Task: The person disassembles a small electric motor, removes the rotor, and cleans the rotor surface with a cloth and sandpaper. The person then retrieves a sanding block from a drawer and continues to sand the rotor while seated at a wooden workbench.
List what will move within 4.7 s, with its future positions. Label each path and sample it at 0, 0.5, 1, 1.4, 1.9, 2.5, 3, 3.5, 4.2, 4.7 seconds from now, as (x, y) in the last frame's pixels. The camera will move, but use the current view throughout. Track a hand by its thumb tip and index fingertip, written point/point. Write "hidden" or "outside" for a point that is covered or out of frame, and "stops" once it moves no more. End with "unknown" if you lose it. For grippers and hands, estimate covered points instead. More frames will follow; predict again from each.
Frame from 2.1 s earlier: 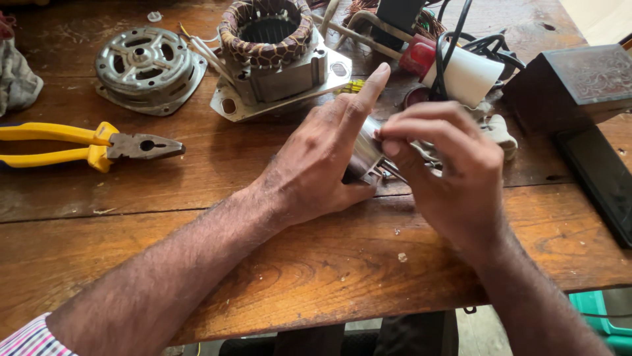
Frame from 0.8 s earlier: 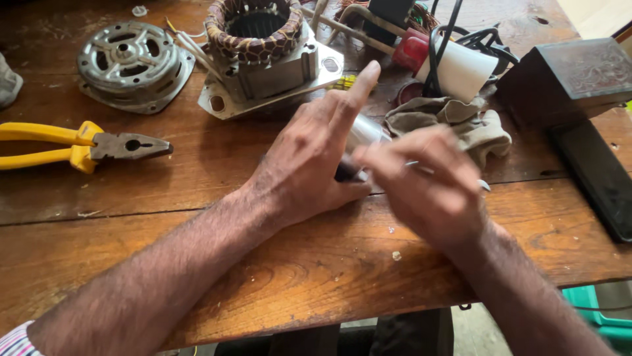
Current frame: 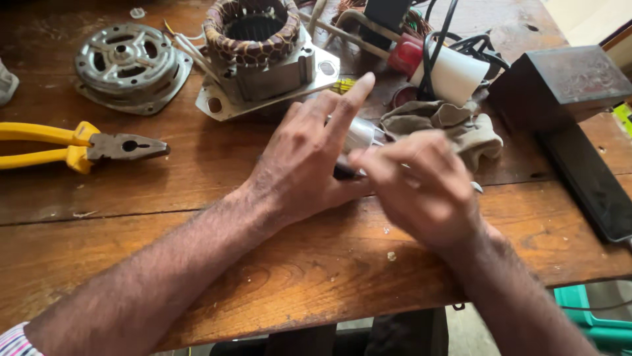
silver cylindrical motor rotor with shaft: (357, 140) (348, 143) (347, 146) (345, 146) (344, 143) (344, 141) (347, 146) stops
small reddish-brown sandpaper piece: hidden (405, 116) (384, 122) (356, 147) hidden hidden (370, 144) (370, 136) (361, 147) (356, 151)
left hand: (373, 178)/(365, 68) (374, 153)/(352, 77) (365, 175)/(359, 88) (366, 178)/(361, 87) (360, 176)/(362, 86) (372, 173)/(363, 81) (365, 176)/(362, 84) (369, 179)/(362, 85) (379, 182)/(362, 86) (371, 181)/(361, 86)
right hand: (368, 160)/(365, 152) (402, 125)/(418, 99) (387, 133)/(394, 109) (371, 148)/(373, 139) (362, 155)/(363, 144) (359, 163)/(352, 148) (386, 139)/(387, 110) (388, 146)/(374, 126) (370, 157)/(363, 143) (373, 153)/(365, 141)

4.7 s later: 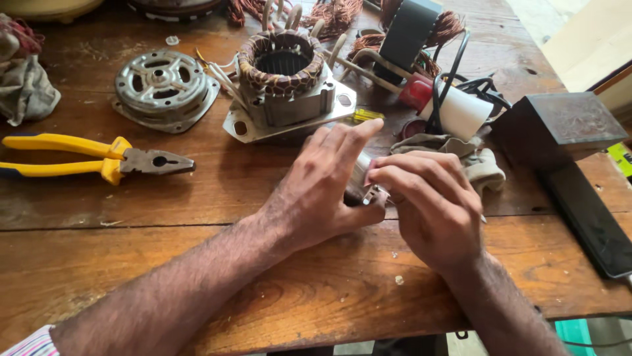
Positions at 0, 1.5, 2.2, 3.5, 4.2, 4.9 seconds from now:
silver cylindrical motor rotor with shaft: (360, 176) (360, 170) (358, 168) (358, 170) (356, 164) (359, 177)
small reddish-brown sandpaper piece: (369, 179) (380, 166) hidden (368, 163) hidden hidden
left hand: (380, 207)/(376, 120) (386, 195)/(372, 120) (378, 201)/(372, 120) (383, 195)/(367, 115) (382, 201)/(370, 118) (380, 204)/(378, 123)
right hand: (385, 181)/(378, 170) (395, 166)/(390, 158) (368, 194)/(365, 175) (377, 189)/(372, 161) (373, 195)/(365, 175) (372, 193)/(366, 176)

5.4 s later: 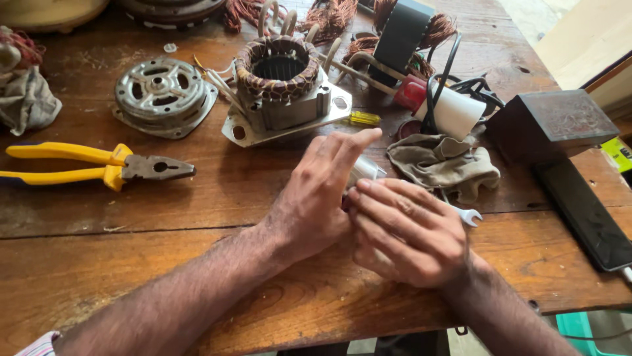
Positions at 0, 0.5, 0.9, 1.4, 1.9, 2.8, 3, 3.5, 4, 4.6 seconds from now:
silver cylindrical motor rotor with shaft: (363, 175) (354, 177) (354, 177) (355, 176) (355, 174) (355, 170) (352, 164) (356, 166) (359, 173) (358, 174)
small reddish-brown sandpaper piece: hidden hidden (369, 176) (381, 167) (370, 175) (369, 168) (373, 165) (382, 158) (377, 163) (371, 168)
left hand: (360, 197)/(373, 126) (378, 208)/(371, 127) (381, 205)/(370, 128) (387, 205)/(368, 122) (387, 204)/(370, 120) (380, 200)/(360, 113) (389, 195)/(350, 115) (378, 202)/(357, 114) (380, 210)/(364, 115) (380, 210)/(368, 120)
right hand: (362, 205)/(359, 193) (381, 197)/(368, 174) (387, 181)/(379, 169) (394, 164)/(385, 155) (387, 175)/(380, 165) (368, 186)/(362, 175) (369, 186)/(360, 175) (400, 160)/(390, 149) (391, 174)/(382, 157) (388, 177)/(377, 163)

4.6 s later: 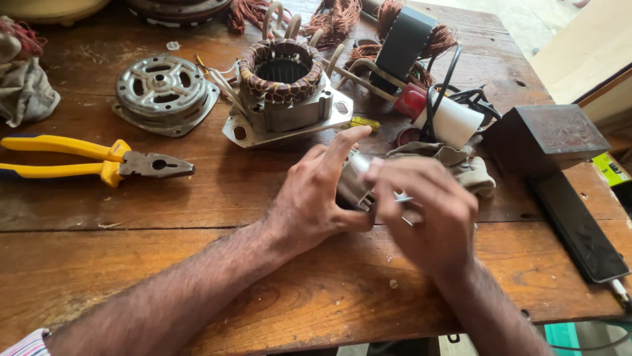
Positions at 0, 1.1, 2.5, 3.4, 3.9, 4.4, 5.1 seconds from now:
silver cylindrical motor rotor with shaft: (355, 179) (357, 180) (361, 182) (363, 188) stops
small reddish-brown sandpaper piece: (369, 173) hidden (414, 196) (385, 198) (383, 197) (382, 199) (381, 202)
left hand: (376, 215)/(368, 126) (372, 222)/(372, 135) (371, 222)/(371, 149) (368, 223)/(368, 154) (365, 222)/(370, 158) stops
right hand: (385, 183)/(375, 168) (387, 187)/(378, 168) (414, 196)/(438, 177) (389, 211)/(392, 190) (389, 210)/(387, 193) (388, 212)/(392, 198) (389, 215)/(391, 202)

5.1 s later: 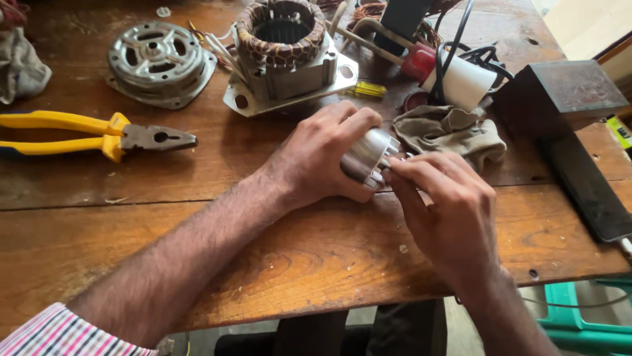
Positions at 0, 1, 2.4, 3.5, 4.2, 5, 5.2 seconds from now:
silver cylindrical motor rotor with shaft: (367, 156) (371, 168) (375, 173) (372, 177) (382, 185) (377, 186) (379, 190)
small reddish-brown sandpaper piece: (388, 166) (391, 180) (404, 203) (408, 202) (448, 191) (402, 205) (401, 206)
left hand: (370, 189)/(377, 122) (362, 202)/(387, 136) (365, 214)/(397, 142) (360, 216)/(396, 145) (375, 221)/(403, 153) (368, 223)/(395, 150) (373, 224)/(397, 154)
right hand: (396, 179)/(399, 166) (398, 193)/(404, 182) (401, 205)/(410, 193) (413, 212)/(421, 195) (460, 202)/(459, 191) (410, 217)/(411, 198) (405, 219)/(411, 199)

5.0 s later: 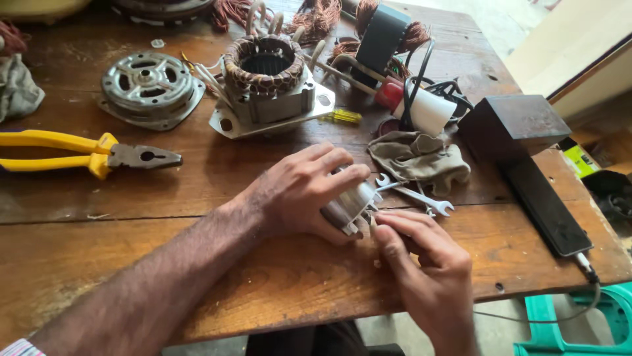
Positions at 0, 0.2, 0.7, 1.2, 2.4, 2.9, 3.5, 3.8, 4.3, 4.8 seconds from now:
silver cylindrical motor rotor with shaft: (351, 204) (353, 207) (354, 204) (354, 205) (354, 201) (355, 201) (353, 203) (356, 207) (367, 209) (366, 213)
small reddish-brown sandpaper piece: (373, 222) (372, 223) (371, 219) (370, 217) (384, 227) (386, 229) (379, 223) (376, 221) (385, 222) (388, 230)
left hand: (343, 240)/(366, 170) (348, 241)/(367, 174) (344, 240)/(369, 171) (349, 242)/(371, 172) (347, 242)/(367, 170) (346, 240)/(367, 168) (344, 237)/(366, 168) (350, 237)/(368, 170) (355, 211)/(380, 183) (354, 254)/(383, 183)
right hand: (381, 233)/(381, 215) (376, 235)/(381, 216) (371, 228)/(372, 216) (369, 233)/(361, 239) (371, 245)/(375, 214) (374, 241)/(386, 217) (371, 238)/(377, 215) (377, 230)/(376, 221) (383, 232)/(382, 219) (383, 237)/(387, 220)

